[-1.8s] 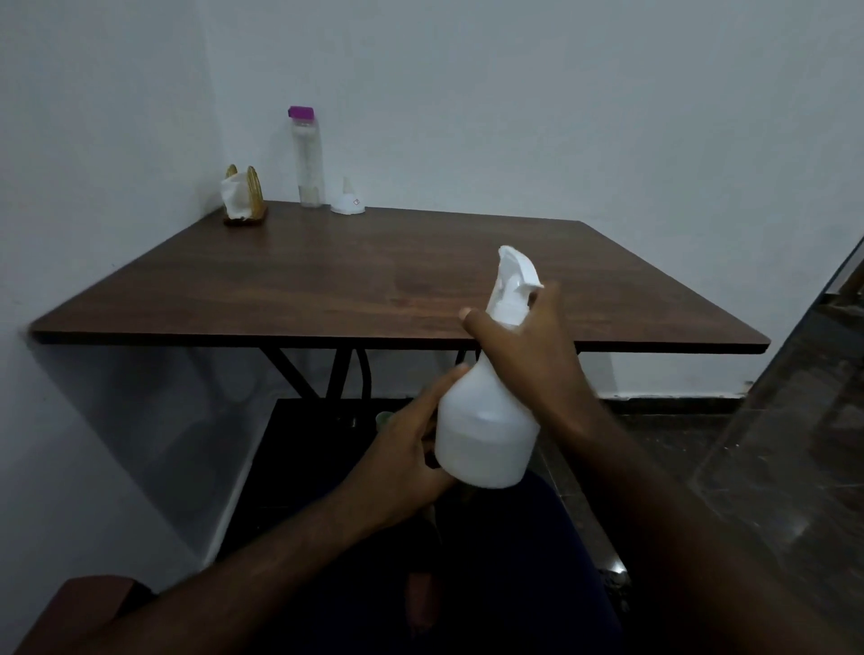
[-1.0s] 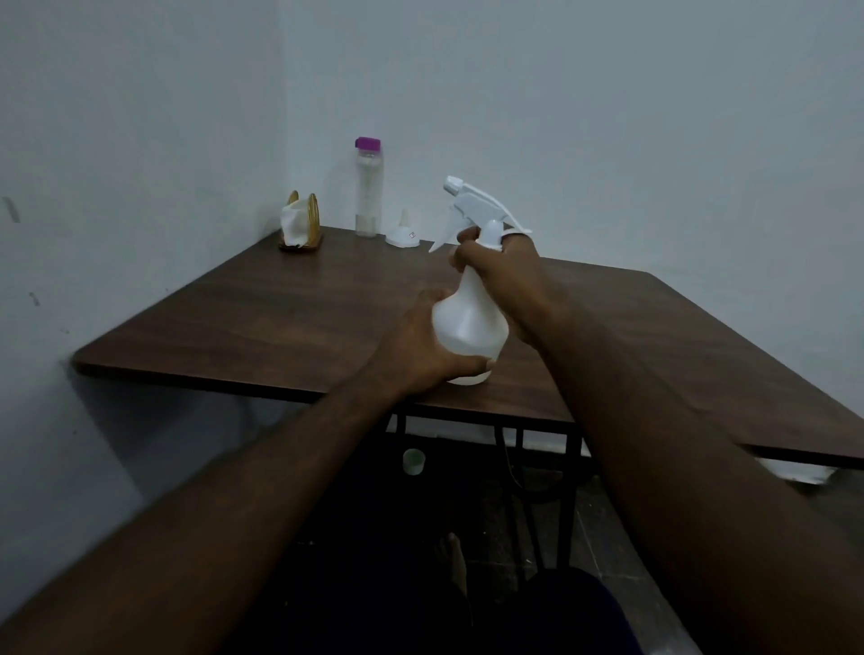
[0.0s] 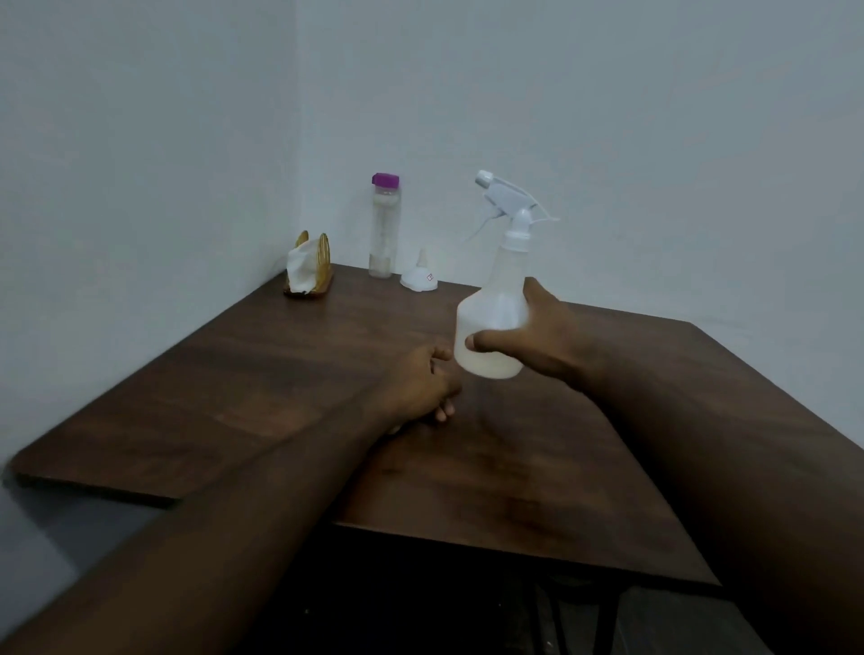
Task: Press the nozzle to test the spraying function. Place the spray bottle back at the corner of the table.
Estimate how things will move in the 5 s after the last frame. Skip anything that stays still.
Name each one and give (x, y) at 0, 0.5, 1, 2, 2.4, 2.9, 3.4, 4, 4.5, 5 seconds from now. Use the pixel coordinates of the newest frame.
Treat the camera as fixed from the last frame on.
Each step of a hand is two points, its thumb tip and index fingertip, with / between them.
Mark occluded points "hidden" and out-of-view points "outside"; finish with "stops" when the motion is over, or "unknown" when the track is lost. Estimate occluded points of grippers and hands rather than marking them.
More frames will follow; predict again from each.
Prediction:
white translucent spray bottle: (498, 300) (483, 261) (475, 258) (479, 258) (481, 260) (482, 260) (485, 252) stops
left hand: (457, 384)/(451, 356) (468, 319)/(458, 307) (470, 311)/(461, 299) (470, 313)/(465, 299) (470, 310)/(464, 295) (468, 312)/(462, 296) (457, 308)/(454, 300) (280, 274)/(275, 270) (299, 277)/(289, 258) (289, 283)/(287, 261)
right hand: (467, 338)/(496, 293) (466, 285)/(493, 262) (456, 282)/(482, 265) (466, 283)/(492, 261) (469, 282)/(497, 261) (465, 290)/(503, 262) (466, 317)/(480, 311) (324, 276)/(324, 276) (314, 271)/(308, 251) (314, 279)/(309, 268)

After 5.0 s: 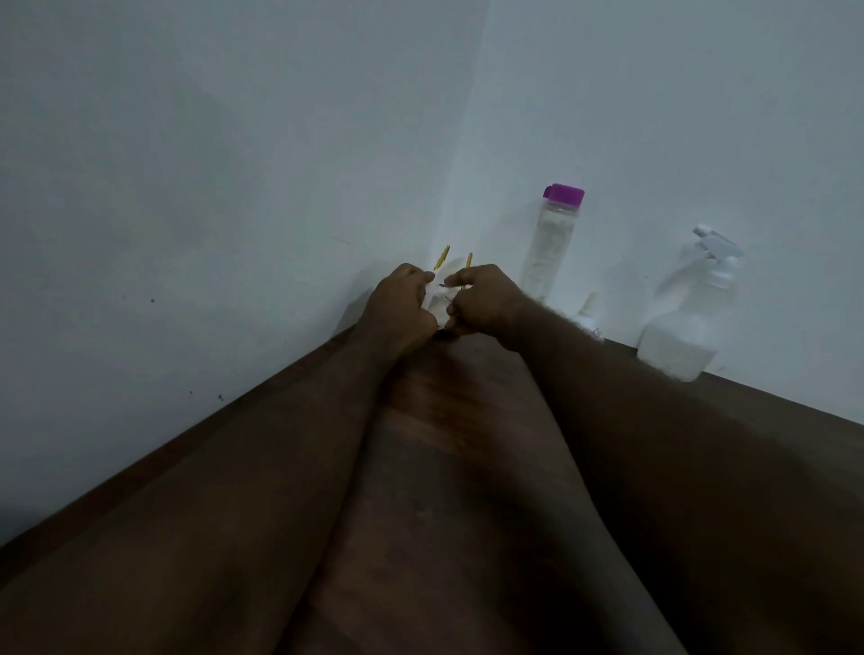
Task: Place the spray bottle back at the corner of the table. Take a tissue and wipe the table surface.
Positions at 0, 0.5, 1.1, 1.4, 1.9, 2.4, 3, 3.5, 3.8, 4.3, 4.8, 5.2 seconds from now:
white paper tissue: (440, 300) (474, 312) (690, 474) outside outside outside outside outside outside outside outside hidden
left hand: (428, 311)/(425, 279) (437, 318)/(426, 288) (624, 370)/(657, 427) (833, 508)/(848, 483) outside outside outside outside outside outside outside outside
right hand: (455, 309)/(448, 292) (481, 272)/(495, 272) (713, 328)/(683, 311) outside outside unknown

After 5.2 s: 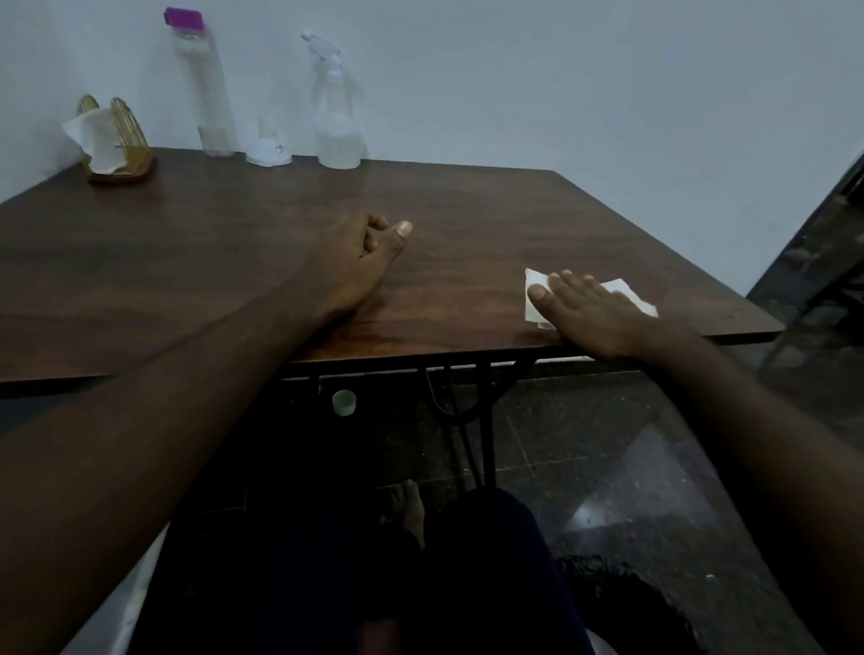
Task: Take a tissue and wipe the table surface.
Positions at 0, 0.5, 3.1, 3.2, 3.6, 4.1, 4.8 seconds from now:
white paper tissue: (587, 300) (587, 306) hidden (550, 262) (589, 254) (511, 235) (445, 229)
left hand: (404, 219)/(388, 230) (430, 222)/(411, 228) unknown
right hand: (529, 287)/(550, 272) (528, 311)/(532, 280) unknown

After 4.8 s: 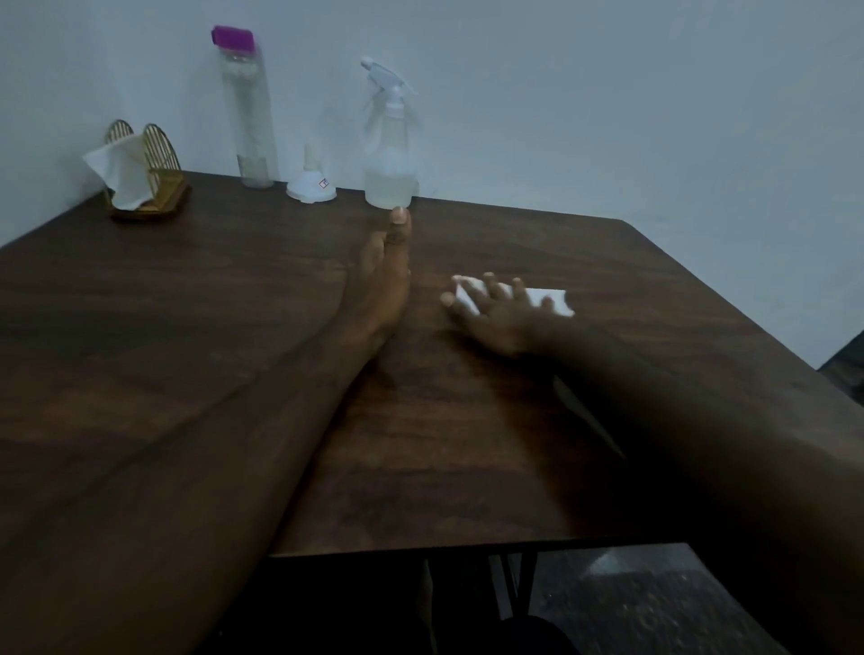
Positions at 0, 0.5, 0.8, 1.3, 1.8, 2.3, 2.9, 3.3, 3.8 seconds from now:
white paper tissue: (512, 300) (462, 298) (463, 291) (548, 351) (631, 354) (632, 329) (462, 303) (428, 265) (486, 286)
left hand: (401, 198)/(420, 247) (378, 193)/(403, 236) (387, 196)/(411, 231) (451, 221)/(455, 243) (458, 226)/(454, 248) (460, 228)/(455, 251) (373, 192)/(390, 221) (368, 192)/(378, 211) (390, 198)/(407, 224)
right hand: (443, 300)/(455, 278) (403, 310)/(393, 282) (393, 300)/(395, 275) (497, 366)/(489, 324) (580, 349)/(573, 317) (567, 314)/(610, 308) (451, 304)/(444, 280) (391, 284)/(382, 258) (437, 294)/(451, 269)

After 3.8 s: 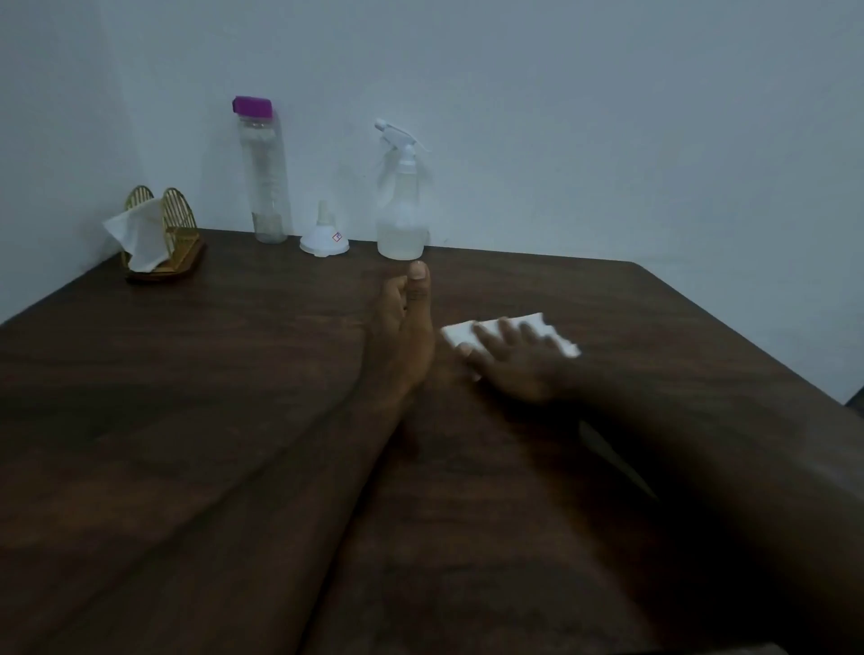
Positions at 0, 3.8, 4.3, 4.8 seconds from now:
white paper tissue: (509, 340) (446, 345) (500, 407) (585, 504)
left hand: (415, 260)/(430, 283) (487, 355)/(458, 337) unknown
right hand: (460, 351)/(470, 322) (631, 388)/(627, 356) outside outside/(785, 439)

